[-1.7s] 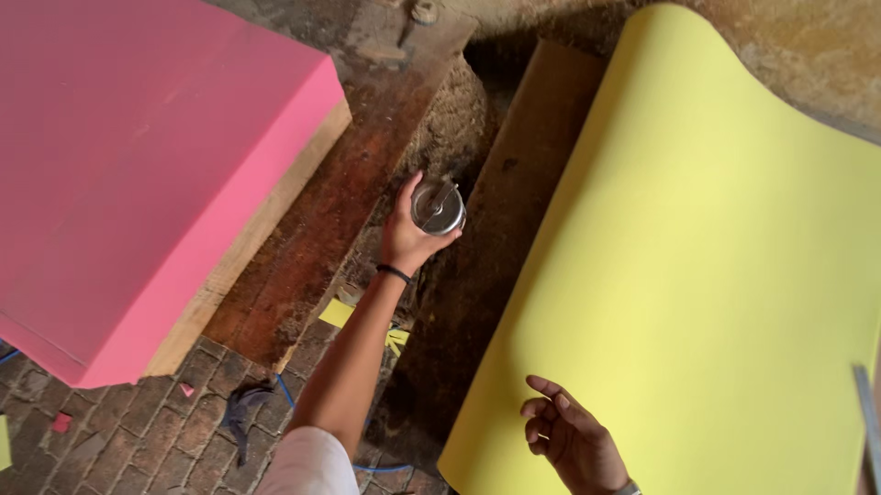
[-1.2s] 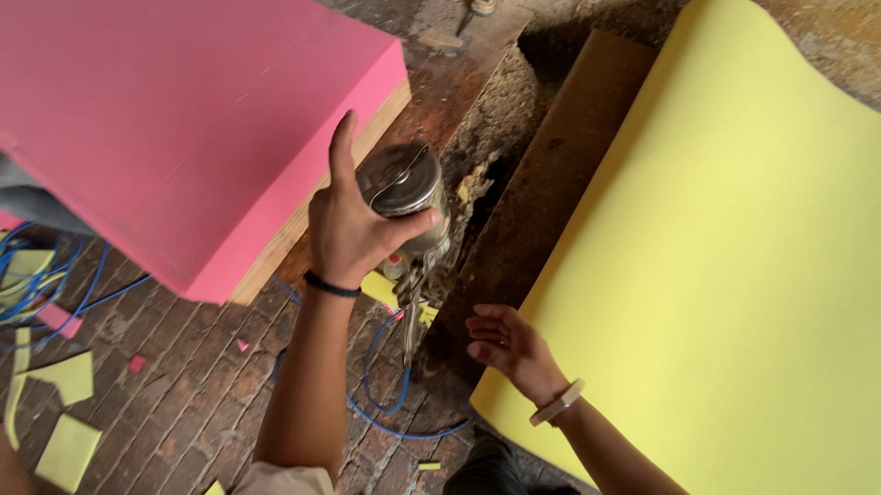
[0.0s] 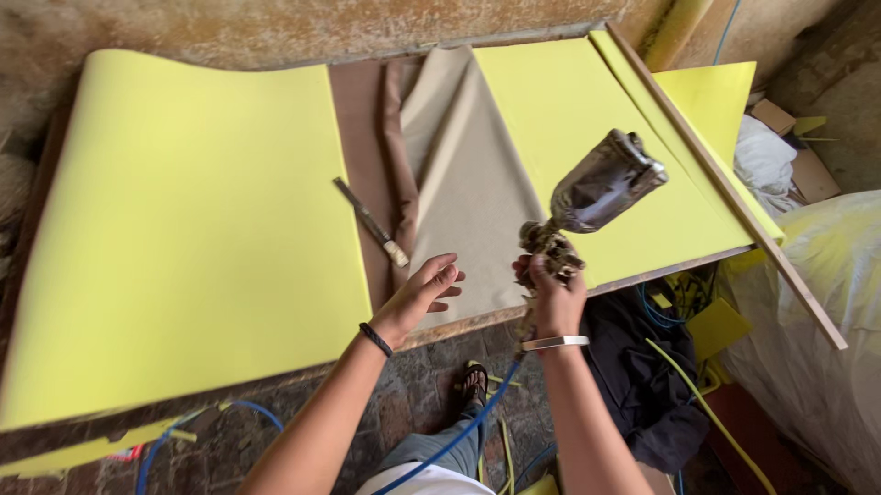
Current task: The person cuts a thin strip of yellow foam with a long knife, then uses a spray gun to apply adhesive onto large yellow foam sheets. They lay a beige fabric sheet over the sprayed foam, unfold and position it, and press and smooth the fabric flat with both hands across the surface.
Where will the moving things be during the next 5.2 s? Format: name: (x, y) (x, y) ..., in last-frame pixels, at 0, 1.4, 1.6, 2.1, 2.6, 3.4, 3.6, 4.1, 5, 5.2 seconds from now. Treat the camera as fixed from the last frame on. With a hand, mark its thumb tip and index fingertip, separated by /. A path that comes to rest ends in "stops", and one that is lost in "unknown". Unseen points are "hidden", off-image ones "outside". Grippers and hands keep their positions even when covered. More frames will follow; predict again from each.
metal spray gun: (581, 213) (596, 53) (598, 27) (603, 51) (619, 73) (670, 190) (679, 230) (697, 186) (697, 51) (693, 78)
blue air hose: (447, 447) (547, 288) (535, 286) (527, 288) (529, 296) (547, 364) (552, 382) (540, 373) (535, 293) (537, 309)
left hand: (448, 265)/(453, 257) (566, 265)/(560, 278) (557, 268)/(552, 280) (539, 267)/(536, 273) (548, 266)/(537, 269) (557, 334)/(544, 324) (570, 352)/(555, 340) (554, 349)/(540, 339) (539, 283)/(528, 284) (544, 292)/(532, 289)
right hand: (538, 257)/(547, 240) (585, 85)/(582, 87) (584, 64)/(583, 64) (595, 85)/(591, 84) (613, 113)/(606, 105) (667, 233)/(660, 226) (679, 274)/(678, 275) (682, 233)/(676, 224) (670, 92)/(670, 78) (670, 120)/(668, 108)

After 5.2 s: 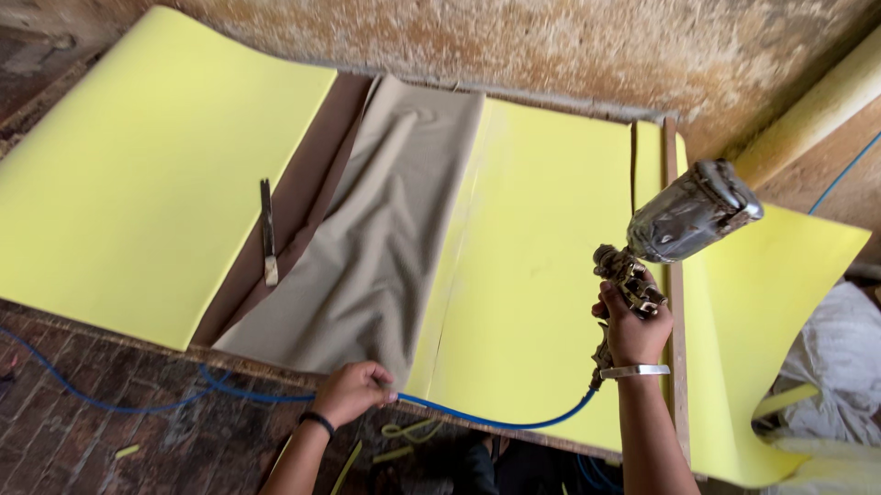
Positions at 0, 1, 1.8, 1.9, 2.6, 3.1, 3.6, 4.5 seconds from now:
metal spray gun: (661, 245) (627, 312) (423, 204) (338, 200) (1, 182) outside outside outside
blue air hose: (420, 403) (403, 441) (293, 410) (248, 426) outside outside outside (75, 414)
left hand: (393, 396)/(389, 386) (375, 433)/(373, 416) (262, 415)/(255, 404) (216, 436)/(212, 426) outside outside outside outside
right hand: (607, 283)/(620, 267) (581, 349)/(602, 322) (416, 249)/(419, 233) (348, 248)/(354, 229) (53, 234)/(69, 209) outside (2, 165)/(35, 154) outside

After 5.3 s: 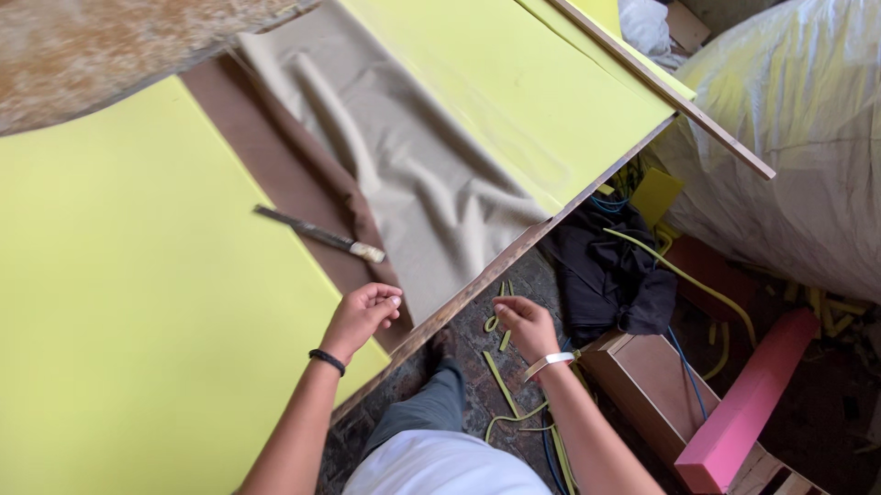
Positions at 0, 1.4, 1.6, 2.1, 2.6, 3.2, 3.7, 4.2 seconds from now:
brown and beige fabric sheet: (379, 151) (387, 175) (382, 177) (374, 181) (369, 187) (341, 174) stops
yellow foam sheet: (516, 76) (538, 76) (535, 77) (522, 84) (518, 89) (490, 69) (490, 69) (462, 82)
left hand: (396, 300)/(401, 296) (504, 243)/(490, 242) (503, 239)/(489, 238) (500, 239)/(485, 240) (501, 239)/(486, 238) (476, 202)/(468, 202) (422, 109)/(401, 114) (366, 87)/(338, 92)
right hand: (500, 309)/(495, 304) (543, 201)/(546, 211) (544, 202)/(546, 213) (544, 202)/(545, 211) (544, 204)/(546, 211) (552, 221)/(575, 227) (525, 87)/(524, 94) (467, 10)/(485, 15)

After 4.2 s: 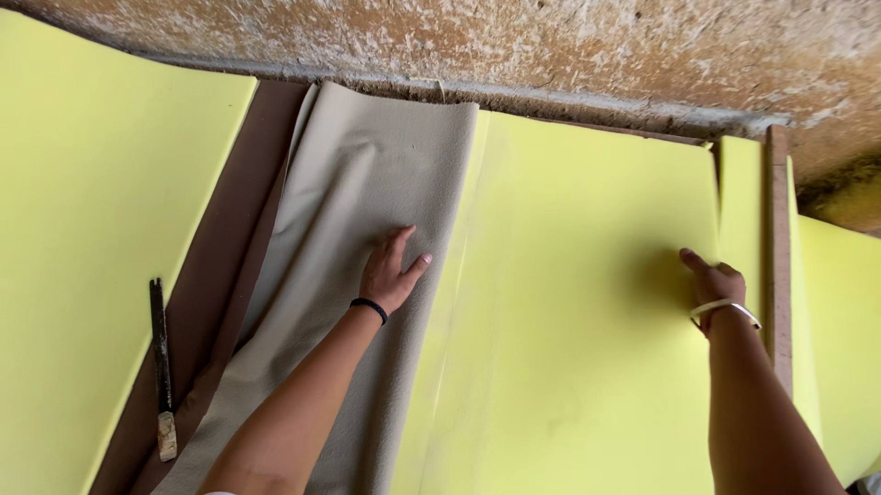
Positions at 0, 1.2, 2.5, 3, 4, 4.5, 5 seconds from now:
yellow foam sheet: (578, 323) (572, 368) (574, 345) (569, 338) (574, 313) (580, 328) (575, 369)
left hand: (429, 256)/(410, 227) (262, 419)/(237, 392) (462, 297)/(446, 256) (461, 298)/(442, 257) (453, 269)/(429, 231) (389, 329)/(365, 297) (242, 423)/(209, 401)
right hand: (680, 253)/(709, 270) (579, 349)/(604, 339) (662, 322)/(688, 341) (655, 322)/(668, 324) (647, 316)/(667, 304) (648, 299)/(702, 266) (539, 413)/(558, 398)

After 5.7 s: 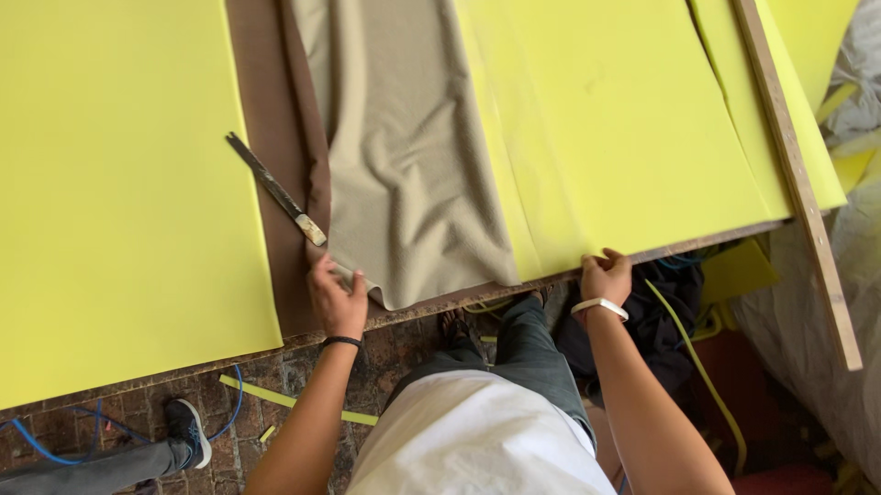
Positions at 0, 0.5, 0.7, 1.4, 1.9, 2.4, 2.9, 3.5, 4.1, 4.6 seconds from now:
brown and beige fabric sheet: (392, 131) (397, 146) (393, 152) (401, 136) (399, 119) (447, 102) (485, 129) (447, 119) (446, 143) (433, 104)
yellow foam sheet: (606, 96) (610, 113) (611, 114) (612, 88) (623, 71) stops
left hand: (360, 271)/(330, 255) (490, 287)/(491, 281) (482, 280)/(484, 274) (377, 263)/(355, 245) (383, 252)/(384, 250) (426, 230)/(396, 199) (595, 226)/(573, 192) (434, 173)/(392, 153) (553, 79)/(538, 46) (541, 140)/(530, 99)
right hand: (582, 253)/(599, 248) (580, 256)/(578, 263) (574, 258)/(573, 266) (560, 268)/(564, 286) (426, 290)/(436, 246) (597, 188)/(573, 156) (691, 253)/(690, 220) (691, 240)/(690, 226) (704, 260)/(709, 251) (480, 62)/(495, 1)

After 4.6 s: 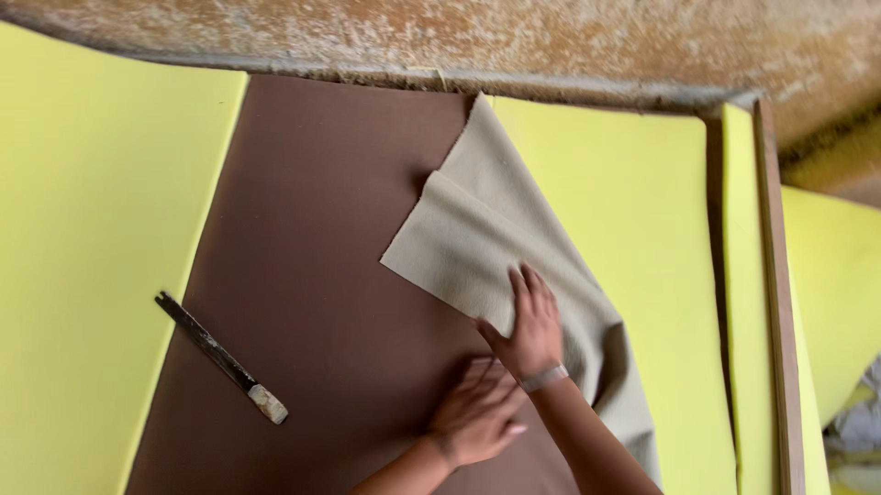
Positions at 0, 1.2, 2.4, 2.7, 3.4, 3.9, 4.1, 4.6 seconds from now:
brown and beige fabric sheet: (427, 302) (412, 258) (441, 256) (447, 251) (441, 264) (450, 282) (450, 281) (417, 282)
yellow foam sheet: (640, 282) (608, 273) (670, 284) stops
left hand: (521, 428)/(523, 375) (436, 150)/(439, 125) (443, 159)/(435, 134) (501, 168)/(488, 124) (451, 232)/(435, 192) (552, 159)/(558, 126) (498, 159)/(529, 109) (496, 331)/(503, 286)
right hand: (481, 321)/(516, 271) (544, 110)/(550, 94) (538, 102)/(539, 89) (533, 104)/(533, 96) (532, 92)/(535, 87) (541, 257)/(571, 210) (532, 275)/(569, 224) (529, 269)/(566, 220)

